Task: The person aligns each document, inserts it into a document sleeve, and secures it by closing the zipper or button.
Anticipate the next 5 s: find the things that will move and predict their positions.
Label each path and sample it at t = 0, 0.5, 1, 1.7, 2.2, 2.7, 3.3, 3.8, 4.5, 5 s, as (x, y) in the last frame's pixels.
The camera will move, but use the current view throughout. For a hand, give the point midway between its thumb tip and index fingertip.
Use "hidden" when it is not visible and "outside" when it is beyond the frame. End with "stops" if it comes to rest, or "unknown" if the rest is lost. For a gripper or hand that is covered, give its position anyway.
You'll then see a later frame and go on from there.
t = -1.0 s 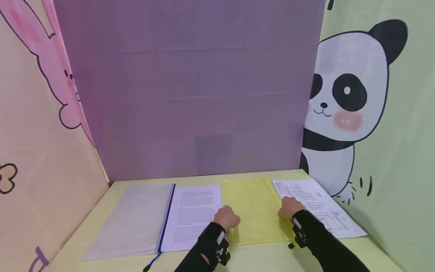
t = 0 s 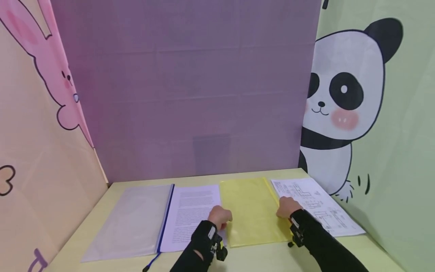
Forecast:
yellow zippered document sleeve: (253, 210) (253, 210) (243, 208) (222, 210) (215, 213) (208, 213) (202, 216) (202, 216) (207, 218) (207, 218)
left hand: (229, 220) (229, 216) (218, 213) (194, 219) (188, 223) (202, 224) (226, 237) (226, 239) (220, 245) (220, 244)
right hand: (282, 213) (282, 213) (270, 213) (250, 213) (243, 216) (235, 222) (236, 244) (241, 255) (227, 269) (227, 271)

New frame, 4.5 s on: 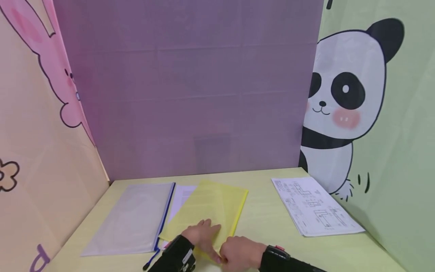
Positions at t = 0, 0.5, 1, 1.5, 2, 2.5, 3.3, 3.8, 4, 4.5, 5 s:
right hand: (228, 267) (228, 269) (230, 263) (233, 252) (234, 249) (235, 244) (237, 237) (237, 236) (238, 233) (238, 231) (239, 228)

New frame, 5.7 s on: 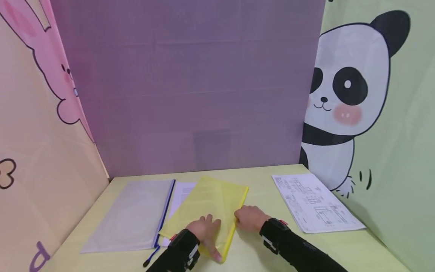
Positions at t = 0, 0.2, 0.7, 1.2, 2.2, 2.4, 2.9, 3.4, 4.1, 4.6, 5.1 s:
yellow zippered document sleeve: (208, 214) (208, 214) (209, 214) (213, 215) (214, 215) stops
right hand: (239, 223) (239, 223) (240, 224) (241, 228) (245, 226) (245, 225) (248, 222) (249, 223) (252, 220) (257, 218) (259, 215)

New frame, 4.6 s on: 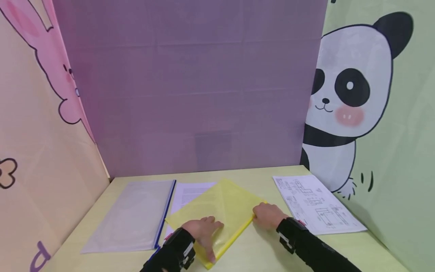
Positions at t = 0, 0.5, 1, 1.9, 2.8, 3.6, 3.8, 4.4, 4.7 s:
right hand: (258, 219) (260, 216) (263, 214) (269, 212) (272, 211) (273, 211) (274, 210) (278, 206) (291, 198)

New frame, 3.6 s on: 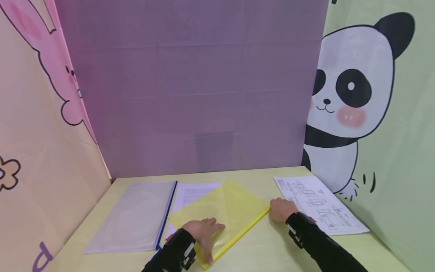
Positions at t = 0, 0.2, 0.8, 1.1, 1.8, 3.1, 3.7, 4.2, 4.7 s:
white document with technical drawings: (318, 202) (318, 202) (318, 202) (318, 202) (316, 204) (306, 207) stops
right hand: (275, 212) (275, 211) (280, 207) (292, 199) (335, 211) (325, 216) stops

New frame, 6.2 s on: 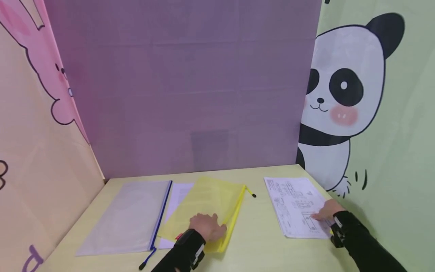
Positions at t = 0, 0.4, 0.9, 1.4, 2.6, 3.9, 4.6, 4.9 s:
white document with technical drawings: (299, 206) (291, 202) (282, 197) (276, 194) (257, 193) (258, 207) (254, 208) (254, 209)
right hand: (319, 215) (315, 209) (301, 201) (295, 199) (272, 196) (273, 209) (268, 211) (267, 211)

